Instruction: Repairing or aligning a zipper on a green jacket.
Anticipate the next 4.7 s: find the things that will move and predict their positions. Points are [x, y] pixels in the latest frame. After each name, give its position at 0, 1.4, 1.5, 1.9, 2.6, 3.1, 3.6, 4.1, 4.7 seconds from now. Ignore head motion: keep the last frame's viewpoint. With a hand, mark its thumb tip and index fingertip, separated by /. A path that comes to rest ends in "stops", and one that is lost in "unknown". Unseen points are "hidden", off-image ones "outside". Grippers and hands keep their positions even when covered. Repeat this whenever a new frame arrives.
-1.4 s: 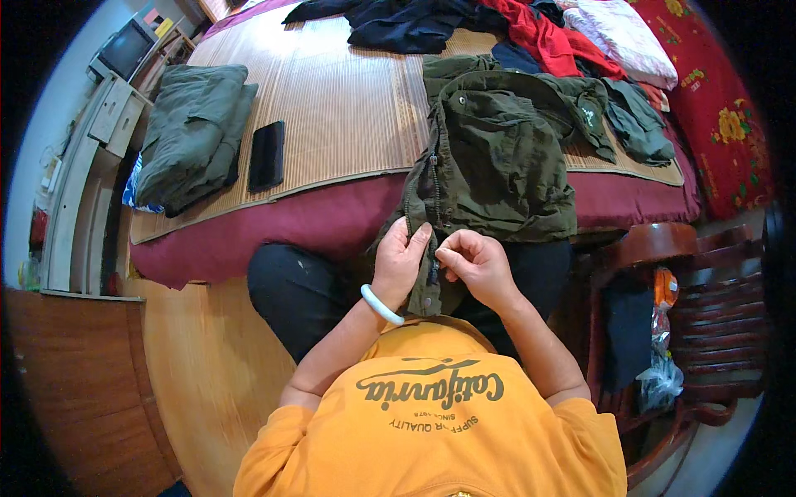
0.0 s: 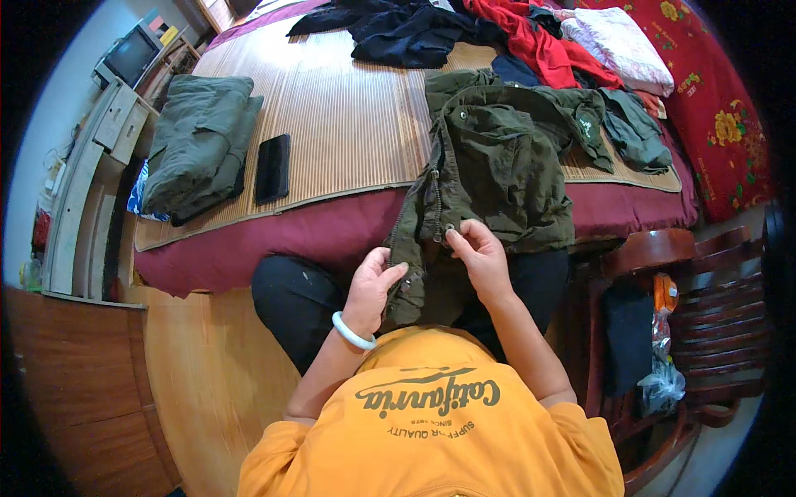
left hand: [405, 263]/[407, 254] [419, 243]/[410, 235] [414, 243]/[408, 236] [415, 223]/[406, 218] [424, 229]/[418, 216] [446, 241]/[431, 228] [448, 241]/[435, 220] [440, 228]/[428, 230] [433, 251]/[424, 248]
right hand: [449, 237]/[456, 232] [437, 239]/[440, 244] [438, 240]/[442, 245] [458, 271]/[464, 274] [459, 245]/[460, 251] [458, 198]/[454, 208] [457, 207]/[451, 210] [445, 197]/[446, 210] [460, 191]/[452, 193]

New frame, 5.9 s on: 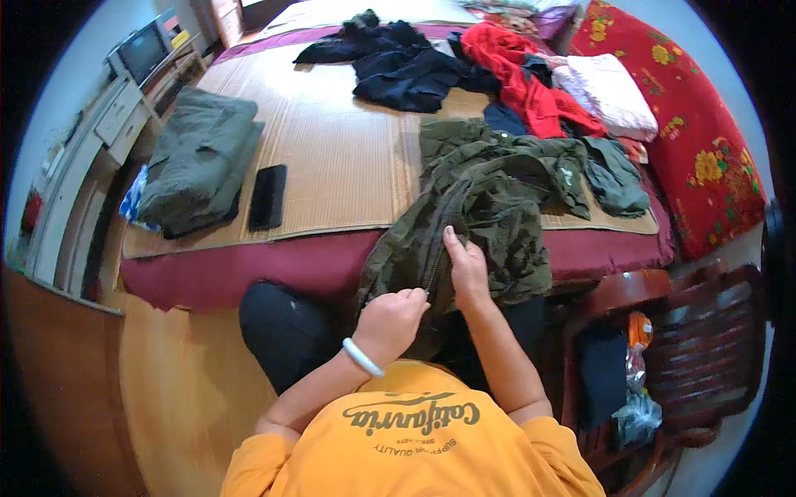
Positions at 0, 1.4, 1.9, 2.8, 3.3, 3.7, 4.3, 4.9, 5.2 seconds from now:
olive green zippered jacket: [466, 214] [478, 217] [479, 218] [480, 224] [488, 223] [478, 217] [468, 215] stops
left hand: [426, 308]/[416, 308] [399, 352]/[391, 349] [397, 355]/[391, 352] [377, 337]/[371, 343] [375, 329]/[366, 333] [376, 313]/[374, 317] [371, 300]/[378, 305] [388, 305]/[385, 296] [398, 307]/[391, 300]
right hand: [443, 234]/[430, 246] [444, 317]/[450, 328] [509, 249]/[524, 239] [465, 298]/[470, 281] [413, 305]/[410, 295] [421, 294]/[419, 288] [423, 300]/[416, 279] [410, 301]/[416, 296] [412, 300]/[413, 297]

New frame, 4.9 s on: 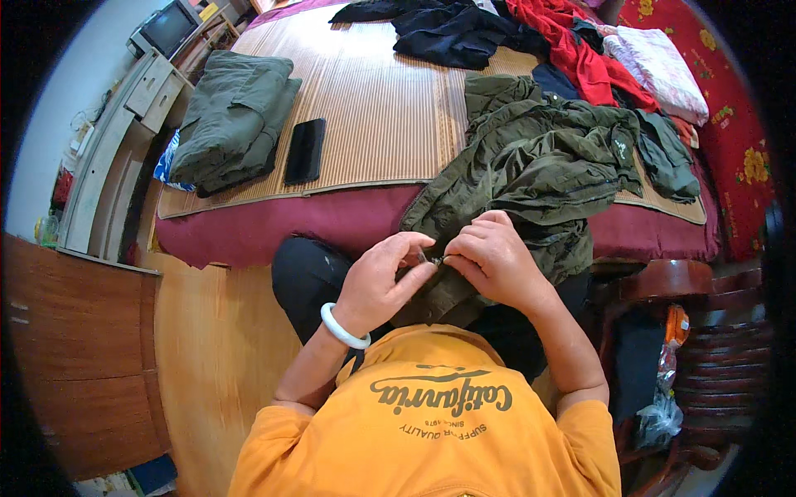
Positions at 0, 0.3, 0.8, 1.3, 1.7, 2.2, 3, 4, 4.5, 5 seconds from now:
left hand: [428, 264]/[426, 254] [438, 266]/[432, 258] [440, 274]/[433, 263] [444, 275]/[435, 266] [444, 278]/[435, 271] [447, 280]/[438, 270] [432, 279]/[430, 270] [493, 267]/[472, 273] [510, 215]/[497, 233] [505, 201]/[493, 221]
right hand: [452, 261]/[458, 256] [454, 260]/[456, 257] [458, 272]/[454, 267] [464, 265]/[466, 260] [469, 272]/[467, 270] [465, 270]/[467, 266] [459, 272]/[475, 263] [477, 291]/[482, 289] [508, 270]/[518, 273] [502, 271]/[514, 276]

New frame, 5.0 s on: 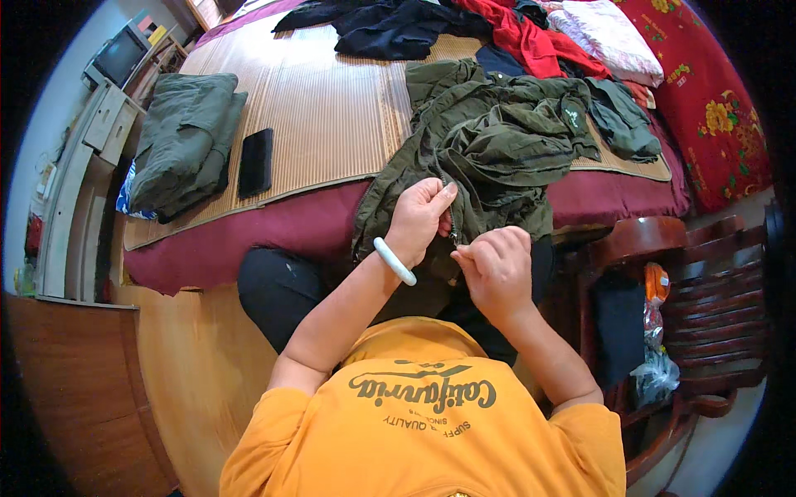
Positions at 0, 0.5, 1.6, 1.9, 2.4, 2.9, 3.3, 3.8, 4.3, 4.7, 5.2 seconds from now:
olive green zippered jacket: [479, 157] [478, 154] [477, 154] [473, 152] [469, 151] [468, 151] [464, 152] [467, 170] [457, 173] stops
left hand: [455, 183]/[446, 205] [451, 176]/[442, 193] [392, 240]/[398, 222] [379, 240]/[378, 231] [377, 233]/[368, 237] [370, 234]/[364, 242] [372, 236]/[375, 242] [387, 279]/[383, 281] [366, 305]/[363, 306] [351, 262]/[366, 259] [353, 278]/[353, 265]
right hand: [462, 253]/[474, 255] [452, 252]/[464, 253] [428, 205]/[432, 184] [408, 229]/[419, 224] [403, 220]/[414, 218] [428, 205]/[434, 205] [435, 199]/[444, 197] [407, 275]/[408, 280] [421, 290]/[419, 282] [427, 287]/[424, 278] [426, 284]/[422, 279]

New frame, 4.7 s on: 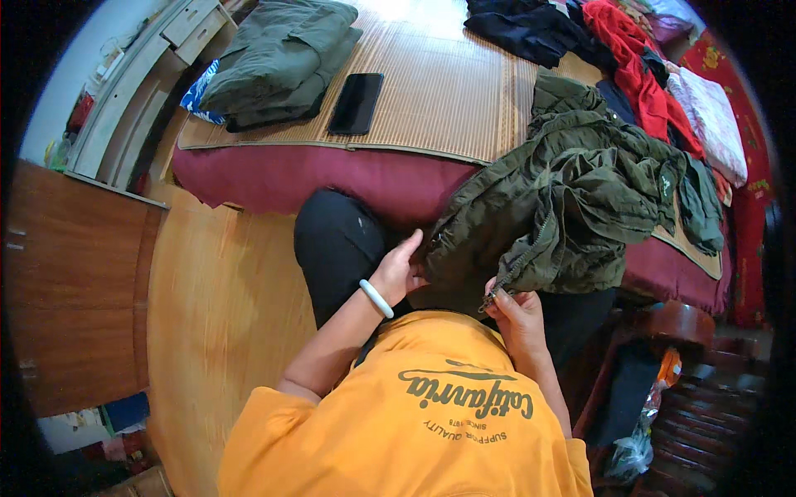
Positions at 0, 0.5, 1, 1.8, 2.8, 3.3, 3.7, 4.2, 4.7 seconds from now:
left hand: [421, 237]/[435, 238] [422, 254]/[424, 242] [434, 248]/[442, 249] [472, 262]/[481, 260] [468, 274]/[478, 262] [457, 262]/[464, 271] [454, 247]/[461, 254] [462, 254]/[463, 257] [474, 285]/[473, 295]
right hand: [497, 293]/[496, 283] [497, 289]/[494, 283] [494, 287]/[491, 278] [497, 282]/[494, 283] [502, 277]/[500, 280] [502, 276]/[502, 278] [502, 276]/[503, 279] [504, 274]/[503, 280] [499, 270]/[492, 273]

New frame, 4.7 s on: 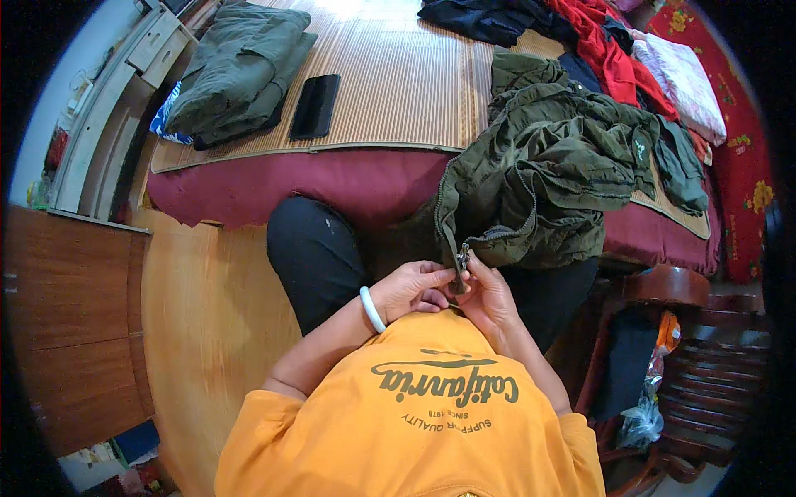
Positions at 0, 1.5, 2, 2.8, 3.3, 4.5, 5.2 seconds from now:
left hand: [450, 272]/[450, 282] [420, 226]/[416, 208] [441, 239]/[444, 224] [449, 246]/[449, 226] [448, 241]/[446, 223] [455, 251]/[456, 230] [456, 249]/[462, 238]
right hand: [473, 253]/[466, 257] [496, 270]/[487, 266] [468, 257]/[463, 258] [474, 257]/[473, 253] stops

